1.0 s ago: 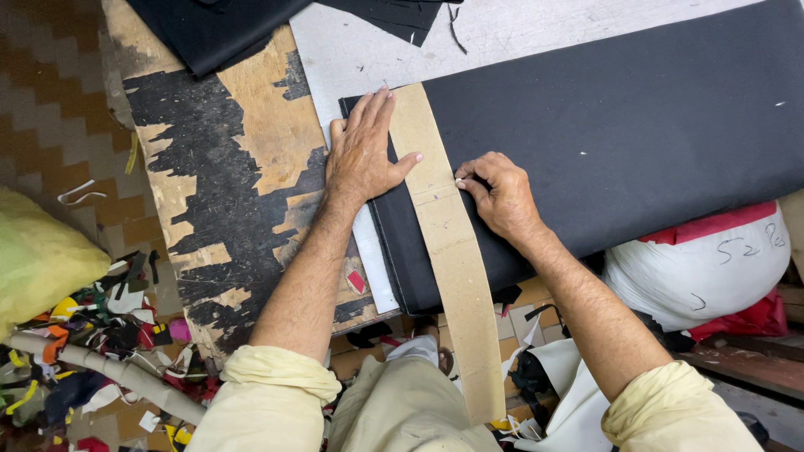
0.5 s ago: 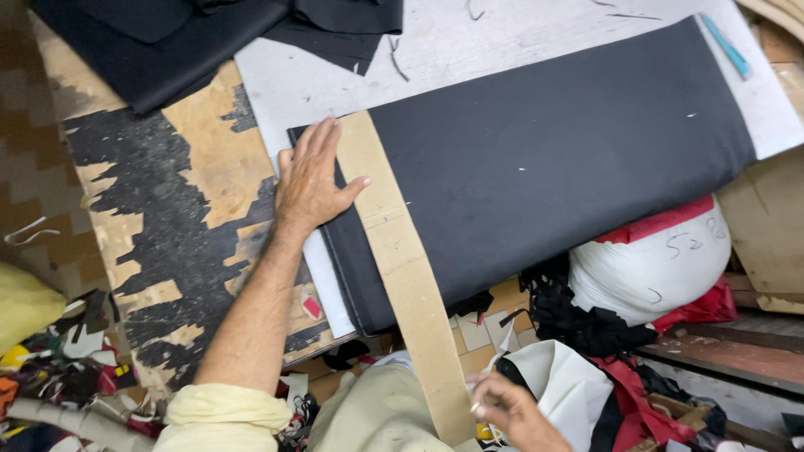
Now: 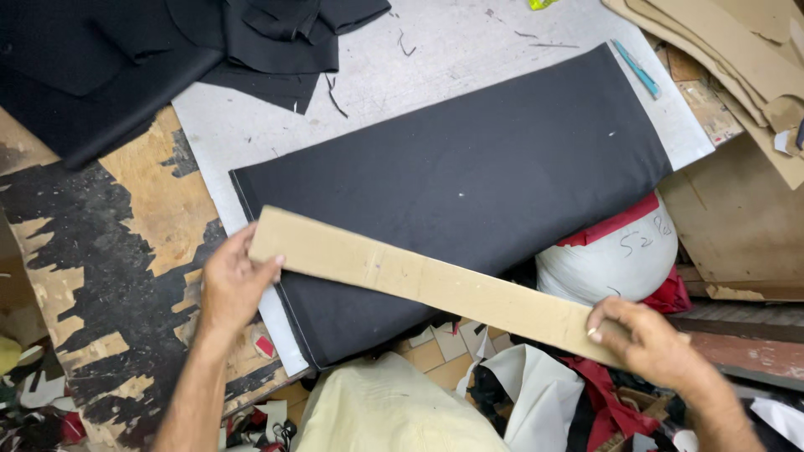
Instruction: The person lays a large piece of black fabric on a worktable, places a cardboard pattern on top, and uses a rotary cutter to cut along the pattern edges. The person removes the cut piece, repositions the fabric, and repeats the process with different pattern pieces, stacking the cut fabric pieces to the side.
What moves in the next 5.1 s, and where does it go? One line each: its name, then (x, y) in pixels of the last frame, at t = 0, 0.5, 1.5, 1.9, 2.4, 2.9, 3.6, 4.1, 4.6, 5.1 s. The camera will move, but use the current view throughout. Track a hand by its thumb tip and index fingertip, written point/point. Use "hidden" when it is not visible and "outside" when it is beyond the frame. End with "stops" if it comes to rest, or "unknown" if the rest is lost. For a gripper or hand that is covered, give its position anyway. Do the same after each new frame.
long cardboard pattern strip: (459, 289) (452, 225) (459, 222) (465, 222) (469, 218) (462, 221) (449, 229) (469, 217) (454, 220) (452, 219)
blue utility knife: (636, 69) (636, 69) (636, 69) (636, 69) (636, 69) (636, 69) (636, 69) (539, 124) (432, 183) (316, 248)
small white chalk piece: (592, 333) (557, 180) (604, 167) (609, 166) (607, 164) (608, 160) (618, 155) hidden hidden hidden
left hand: (280, 256)/(254, 213) (308, 308)/(273, 283) (314, 322)/(281, 298) (306, 324)/(279, 295) (301, 321)/(281, 293) (300, 319)/(285, 291) (298, 328)/(278, 307) (356, 277)/(283, 284) (362, 274)/(280, 281) (366, 279)/(288, 278)
right hand: (590, 330)/(588, 327) (561, 179)/(558, 176) (602, 168)/(606, 169) (612, 170)/(613, 167) (611, 174)/(607, 166) (611, 164)/(612, 162) (620, 148)/(623, 147) unknown

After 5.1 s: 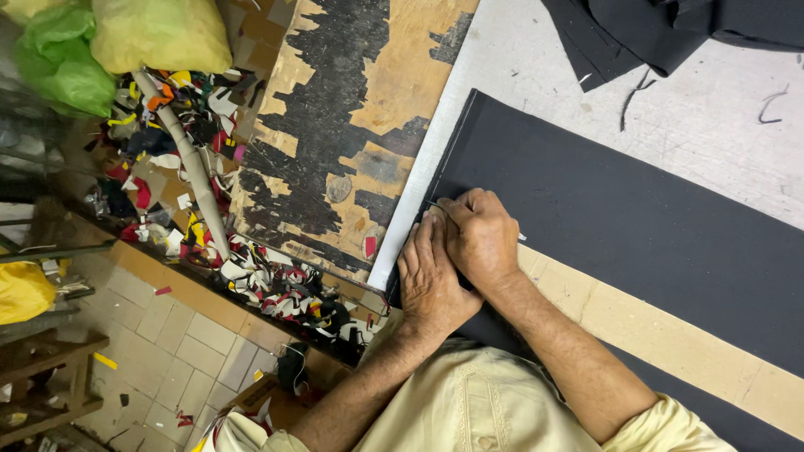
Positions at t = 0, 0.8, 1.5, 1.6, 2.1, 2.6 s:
long cardboard pattern strip: (622, 320) (601, 320) (541, 318) (536, 318) (511, 319) (489, 313)
blue utility knife: (480, 220) (668, 333) outside outside outside outside
left hand: (487, 277)/(436, 218) (571, 350)/(569, 308) (533, 351)/(532, 325) (529, 350)/(528, 323) (501, 347)/(498, 318) (479, 344)/(479, 310)
right hand: (443, 211)/(443, 199) (637, 334)/(634, 305) (779, 421)/(774, 390) (796, 428)/(790, 399) outside outside

